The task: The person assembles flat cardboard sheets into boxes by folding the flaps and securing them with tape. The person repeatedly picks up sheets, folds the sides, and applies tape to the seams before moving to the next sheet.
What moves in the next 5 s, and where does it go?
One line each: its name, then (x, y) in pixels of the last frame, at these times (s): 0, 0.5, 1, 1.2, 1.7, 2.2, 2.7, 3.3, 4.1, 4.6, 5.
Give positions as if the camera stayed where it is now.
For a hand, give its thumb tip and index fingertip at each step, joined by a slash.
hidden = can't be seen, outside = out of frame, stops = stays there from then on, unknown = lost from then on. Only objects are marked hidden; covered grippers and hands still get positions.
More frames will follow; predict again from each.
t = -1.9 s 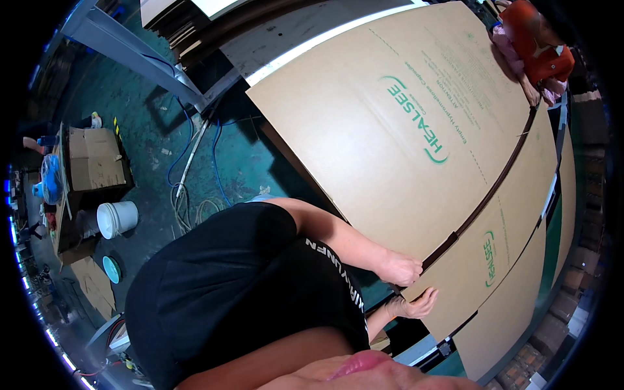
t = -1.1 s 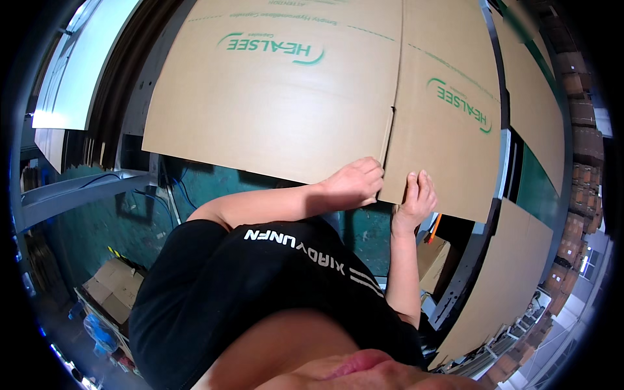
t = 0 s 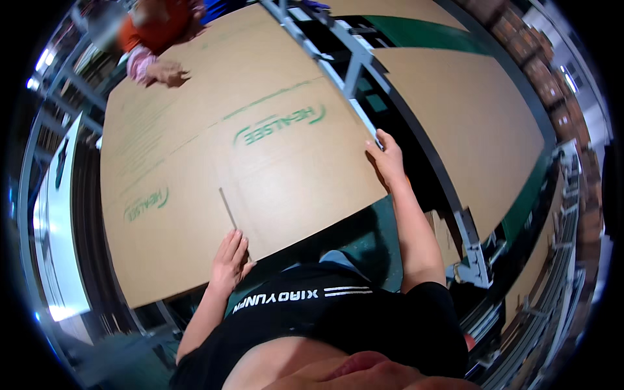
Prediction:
HEALSEE printed cardboard box blank: (234, 156) (224, 138) (241, 122) (255, 131) (255, 131) (255, 131) (255, 131) hidden hidden hidden hidden
HEALSEE printed cardboard box blank: (460, 127) (471, 101) (494, 81) (515, 87) (523, 110) (470, 103) (484, 106) (315, 245) (288, 152) (268, 179) (164, 240)
left hand: (252, 263)/(245, 239) (225, 266)/(219, 244) (259, 233)/(245, 195) (374, 151)/(387, 123) (470, 122)/(459, 124) (463, 153)/(458, 148) (446, 95)/(438, 90) (127, 305)/(113, 296) (279, 255)/(271, 235) (262, 248)/(257, 232) (269, 245)/(262, 231)
right hand: (371, 145)/(383, 133) (457, 200)/(465, 183) (475, 129)/(472, 122) (523, 132)/(524, 126) unknown

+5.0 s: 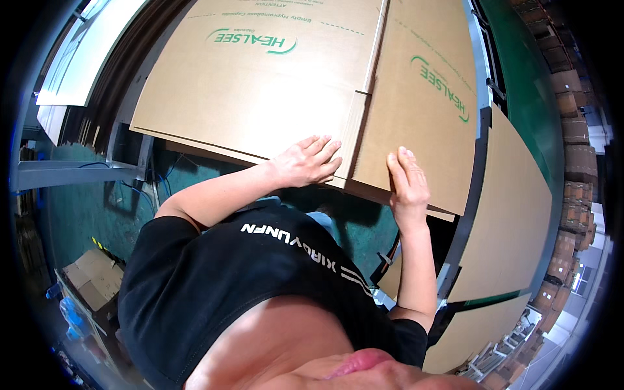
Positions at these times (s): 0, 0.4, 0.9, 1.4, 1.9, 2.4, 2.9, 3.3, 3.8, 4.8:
HEALSEE printed cardboard box blank: (322, 88) (321, 66) (330, 51) (328, 46) (325, 59) (325, 70) (332, 66) (329, 75) (335, 91) (321, 90)
left hand: (330, 172)/(337, 156) (331, 174)/(339, 156) (334, 179)/(334, 166) (342, 184)/(346, 172) (346, 187)/(353, 174) (349, 188)/(350, 182) (361, 185)/(361, 179) (355, 186)/(354, 182) (330, 179)/(331, 176) (314, 168)/(317, 161)
right hand: (403, 175)/(397, 155) (475, 180)/(479, 164) (518, 192)/(529, 190) (392, 142)/(409, 131) (398, 96)/(415, 85) unknown

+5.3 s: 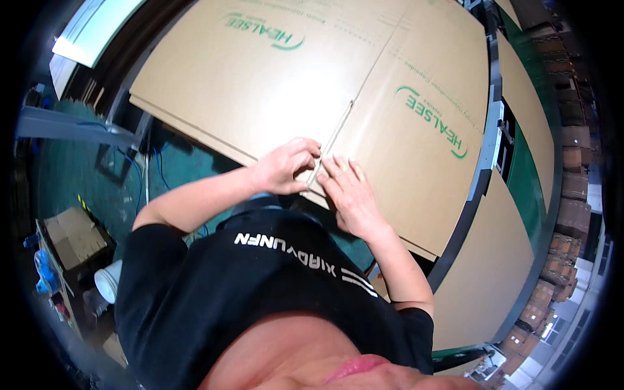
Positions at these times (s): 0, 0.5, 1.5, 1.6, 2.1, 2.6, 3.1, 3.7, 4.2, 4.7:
HEALSEE printed cardboard box blank: (336, 97) (356, 89) (358, 58) (358, 58) (358, 58) (358, 58) (358, 58) (358, 58) hidden hidden
HEALSEE printed cardboard box blank: (483, 268) (483, 268) (525, 219) (529, 216) (540, 272) (541, 273) (510, 237) (508, 278) (431, 236) (420, 173)
left hand: (307, 183)/(316, 164) (298, 182)/(321, 154) (246, 196)/(242, 172) (246, 230)/(245, 210) (406, 264)/(415, 265) (487, 254)/(489, 264) (493, 232)/(493, 229) (506, 200)/(494, 182) (213, 124)/(214, 88) (381, 127)/(377, 100)
right hand: (334, 203)/(324, 179) (371, 205)/(380, 188) (474, 214)/(477, 211) (486, 213)/(488, 210) (515, 330)/(524, 328) unknown

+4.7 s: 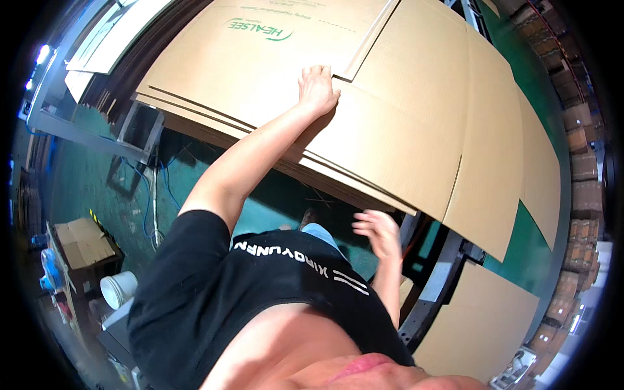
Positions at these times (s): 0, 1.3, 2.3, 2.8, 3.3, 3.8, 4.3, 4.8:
HEALSEE printed cardboard box blank: (361, 102) (341, 86) (329, 80) (323, 89) (324, 95) (318, 101) (326, 108) (311, 107)
left hand: (336, 90)/(329, 69) (307, 151)/(313, 141) (307, 152)/(303, 140) (312, 156)/(304, 142) (313, 151)/(307, 131) (316, 157)/(319, 134) (313, 151)/(316, 111) (197, 58)/(190, 57)
right hand: (374, 216)/(367, 213) (480, 117)/(483, 80) (317, 153)/(312, 138) (323, 157)/(319, 144) (322, 150)/(324, 149) (341, 130)/(343, 115) (457, 142)/(462, 148) (449, 156)/(452, 155)

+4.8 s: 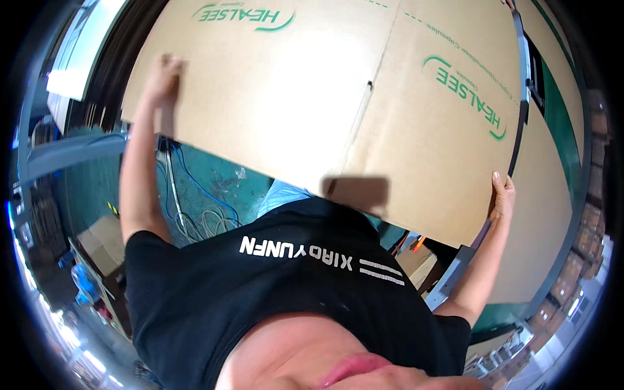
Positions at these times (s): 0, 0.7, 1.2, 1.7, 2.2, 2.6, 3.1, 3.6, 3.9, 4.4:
HEALSEE printed cardboard box blank: (336, 93) (317, 117) (327, 102) (327, 68) (374, 39) stops
HEALSEE printed cardboard box blank: hidden hidden hidden (502, 305) (502, 305) (502, 305) (513, 270) (539, 311) (551, 310) (554, 197)
left hand: (178, 58)/(168, 55) (118, 35)/(122, 51) (143, 37)/(127, 45) (358, 159)/(356, 106) (305, 229)/(302, 171) (432, 275)/(438, 252) (441, 259)/(439, 253) (415, 248)/(418, 245) (477, 238)/(471, 233) (510, 206)/(506, 202)
right hand: (495, 173)/(496, 166) (522, 147)/(514, 144) (517, 121)/(507, 122) (507, 115)/(508, 116) (450, 148)/(472, 134) (462, 237)/(479, 232) (446, 297)/(455, 294) (493, 264)/(495, 265) unknown

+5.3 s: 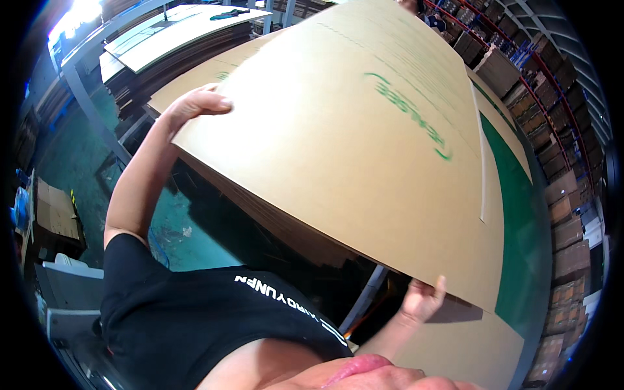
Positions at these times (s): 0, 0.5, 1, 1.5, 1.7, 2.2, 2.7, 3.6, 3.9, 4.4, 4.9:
HEALSEE printed cardboard box blank: (371, 146) (294, 140) (315, 139) (322, 127) (288, 99) (243, 90) (271, 74) (319, 120) (302, 114) (278, 109) (222, 81)
left hand: (228, 104)/(245, 92) (209, 141)/(222, 120) (245, 179)/(259, 168) (247, 180)/(255, 165) (251, 180)/(258, 166) (250, 179)/(257, 161) (249, 182)/(252, 157) (251, 178)/(254, 150) (246, 179)/(253, 150) (255, 188)/(261, 159) (245, 195)/(260, 175)
right hand: (442, 277)/(440, 264) (219, 197)/(219, 196) (438, 301)/(439, 289) (528, 255)/(540, 251) (436, 188)/(456, 175) (280, 195)/(273, 168) (260, 163)/(258, 141) (249, 176)/(250, 163) (246, 174)/(250, 164) (261, 194)/(263, 184) (260, 149)/(260, 132)

